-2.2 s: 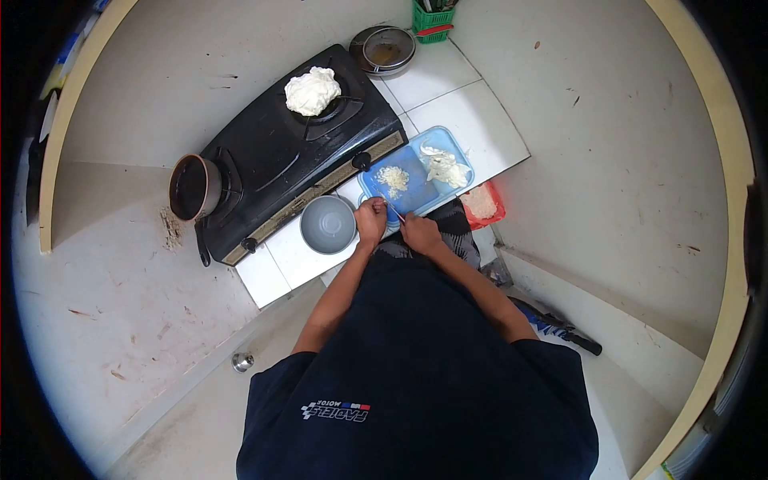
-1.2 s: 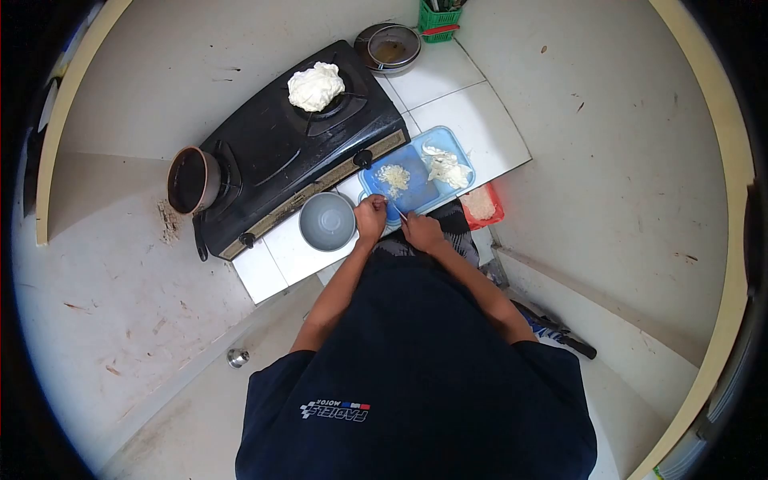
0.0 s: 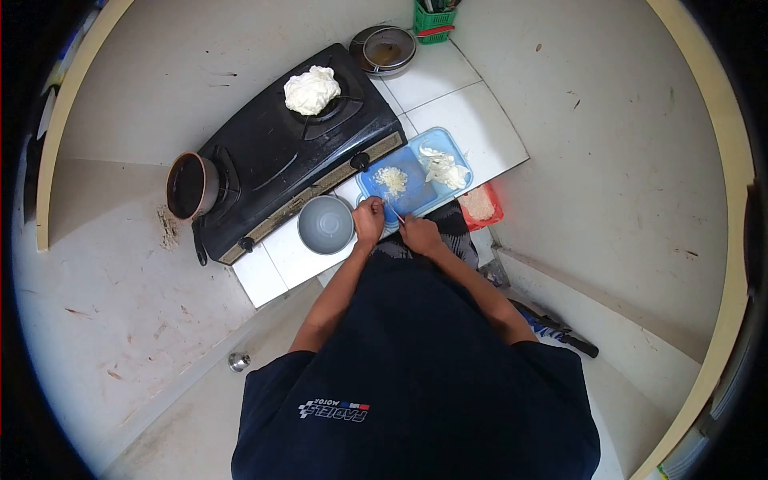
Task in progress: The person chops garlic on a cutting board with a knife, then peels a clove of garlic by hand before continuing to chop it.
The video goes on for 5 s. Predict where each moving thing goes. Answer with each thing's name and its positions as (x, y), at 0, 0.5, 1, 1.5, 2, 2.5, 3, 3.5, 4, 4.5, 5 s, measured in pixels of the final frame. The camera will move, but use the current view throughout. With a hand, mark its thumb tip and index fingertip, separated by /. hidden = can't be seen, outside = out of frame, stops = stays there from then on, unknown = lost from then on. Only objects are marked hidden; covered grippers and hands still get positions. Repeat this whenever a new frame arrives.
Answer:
left hand: (378, 203)/(380, 201) (377, 203)/(379, 201) (378, 202)/(378, 201) (378, 203)/(379, 202) (378, 203)/(379, 201) (377, 203)/(379, 200) (376, 203)/(378, 201) (375, 205)/(378, 203) (376, 205)/(379, 202) (375, 205)/(378, 203) (366, 199)/(365, 191)
right hand: (400, 226)/(410, 222) (402, 231)/(412, 227) (401, 228)/(411, 225) (401, 230)/(411, 228) (400, 229)/(411, 226) (401, 231)/(412, 228) (399, 229)/(408, 227) (398, 226)/(409, 225) (396, 226)/(407, 223) (402, 227)/(412, 224) (406, 212)/(418, 209)

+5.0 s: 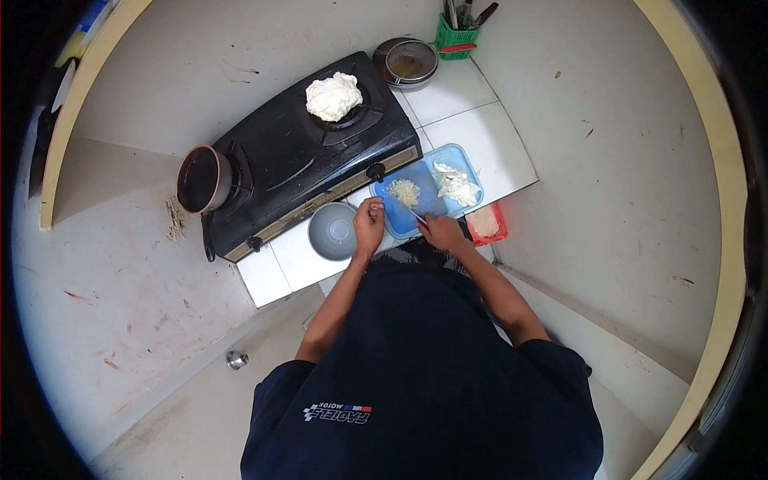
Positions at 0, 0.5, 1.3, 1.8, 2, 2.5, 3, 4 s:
kitchen knife: (415, 215) (420, 200) (452, 212) (468, 226) (473, 229) (469, 226) stops
left hand: (380, 209)/(379, 201) (402, 217)/(412, 188) (416, 202)/(420, 182) (444, 196)/(447, 184) (440, 189)/(442, 181) (433, 179)/(433, 177) (435, 186)/(439, 182) (438, 184)/(438, 181)
right hand: (417, 225)/(429, 223) (430, 213)/(439, 208) (457, 224)/(459, 231) (470, 239)/(468, 247) (474, 243)/(471, 252) (469, 237)/(468, 245) (466, 242)/(467, 252) (466, 243)/(467, 252)

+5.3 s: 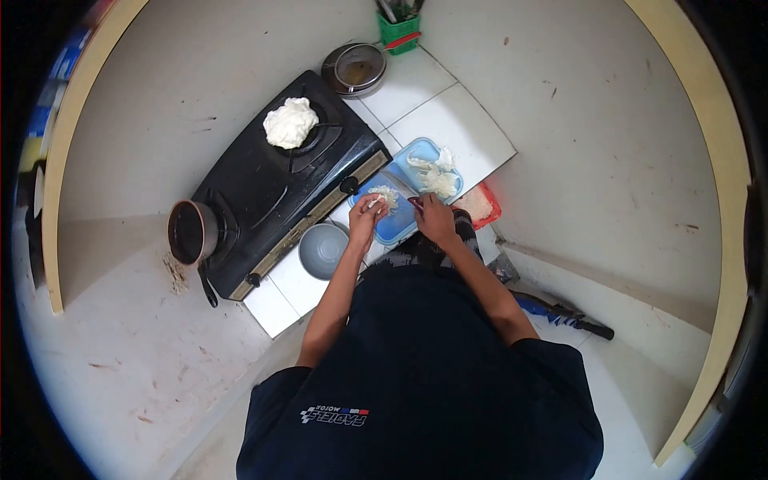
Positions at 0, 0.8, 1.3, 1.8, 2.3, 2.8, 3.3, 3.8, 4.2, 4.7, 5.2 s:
kitchen knife: (407, 193) (383, 175) stops
garlic clove: (373, 204) (393, 191) (387, 186) (388, 194) (384, 191) (389, 187) stops
left hand: (382, 201)/(380, 197) (390, 193)/(390, 189) (380, 188)/(382, 185) (382, 192)/(386, 188) (383, 194)/(385, 187) (387, 190)/(388, 180) (390, 194)/(389, 180) (391, 190)/(393, 182) (394, 194)/(393, 184) (388, 188)/(384, 173) (387, 190)/(386, 174)
right hand: (417, 212)/(423, 201) (400, 192)/(399, 186) (400, 187)/(399, 182) (395, 194)/(390, 188) (393, 195)/(390, 179) (396, 188)/(395, 176) (396, 186)/(397, 179) (397, 196)/(396, 187) (401, 196)/(402, 190) (398, 190)/(398, 184) (393, 188)/(395, 180)

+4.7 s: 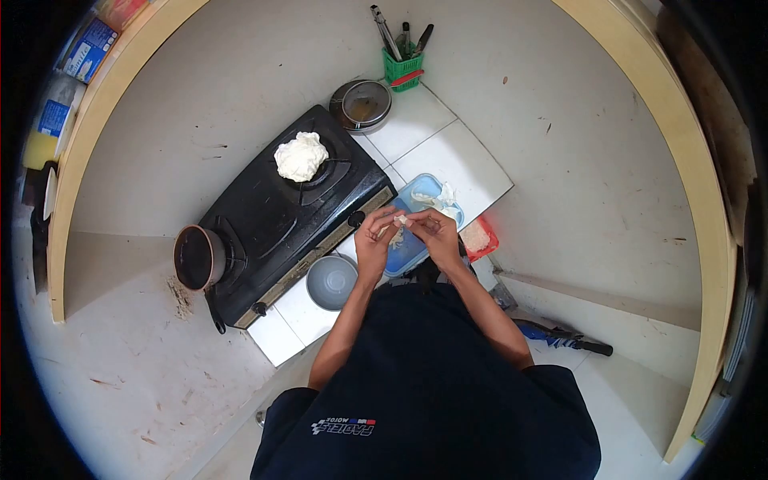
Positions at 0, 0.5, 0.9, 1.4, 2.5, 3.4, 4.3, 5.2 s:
garlic clove: (401, 220) (400, 220) (397, 219) (402, 222) (400, 225) (400, 220) (384, 235) (388, 241)
left hand: (399, 223)/(395, 208) (397, 224)/(397, 209) (392, 218)/(391, 211) (397, 223)/(398, 215) (397, 225)/(394, 219) (389, 225)/(387, 206) (385, 234)/(385, 231) (384, 243)/(388, 237)
right hand: (408, 224)/(408, 219) (402, 222)/(404, 215) (403, 221)/(401, 216) (405, 223)/(402, 217) (404, 229)/(402, 222) (406, 223)/(402, 218) (401, 234)/(395, 238) (400, 243)/(393, 241)

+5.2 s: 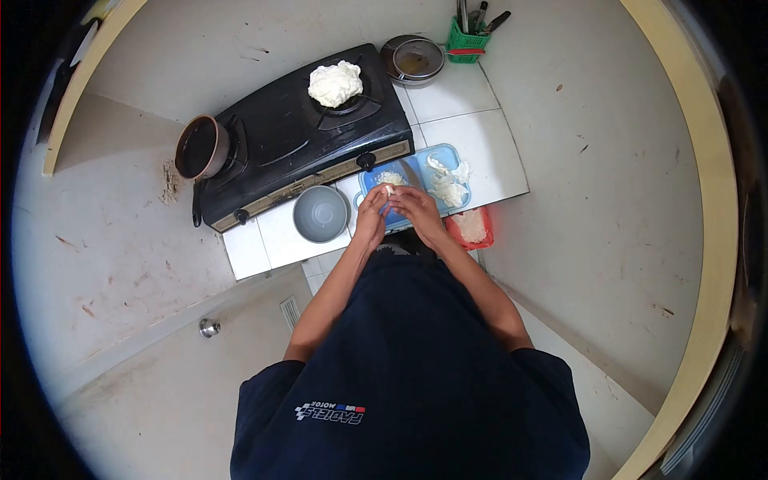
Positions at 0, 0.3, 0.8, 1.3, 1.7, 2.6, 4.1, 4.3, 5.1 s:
kitchen knife: (412, 176) (412, 176) (412, 176) (412, 176) (412, 176) (413, 201) (396, 220) (391, 214) (390, 214)
garlic clove: (389, 190) (398, 195) (398, 211) (390, 208) (382, 208) stops
left hand: (384, 191)/(390, 186) (394, 197)/(398, 191) (399, 213)/(401, 208) (387, 208)/(389, 205) (381, 209)/(381, 205) stops
right hand: (399, 196)/(394, 191) (404, 201)/(398, 196) (403, 213)/(403, 207) (395, 211)/(392, 203) (412, 209)/(410, 200) (423, 219)/(427, 211) (400, 233)/(410, 231) (396, 229)/(407, 228) (395, 228)/(404, 225)

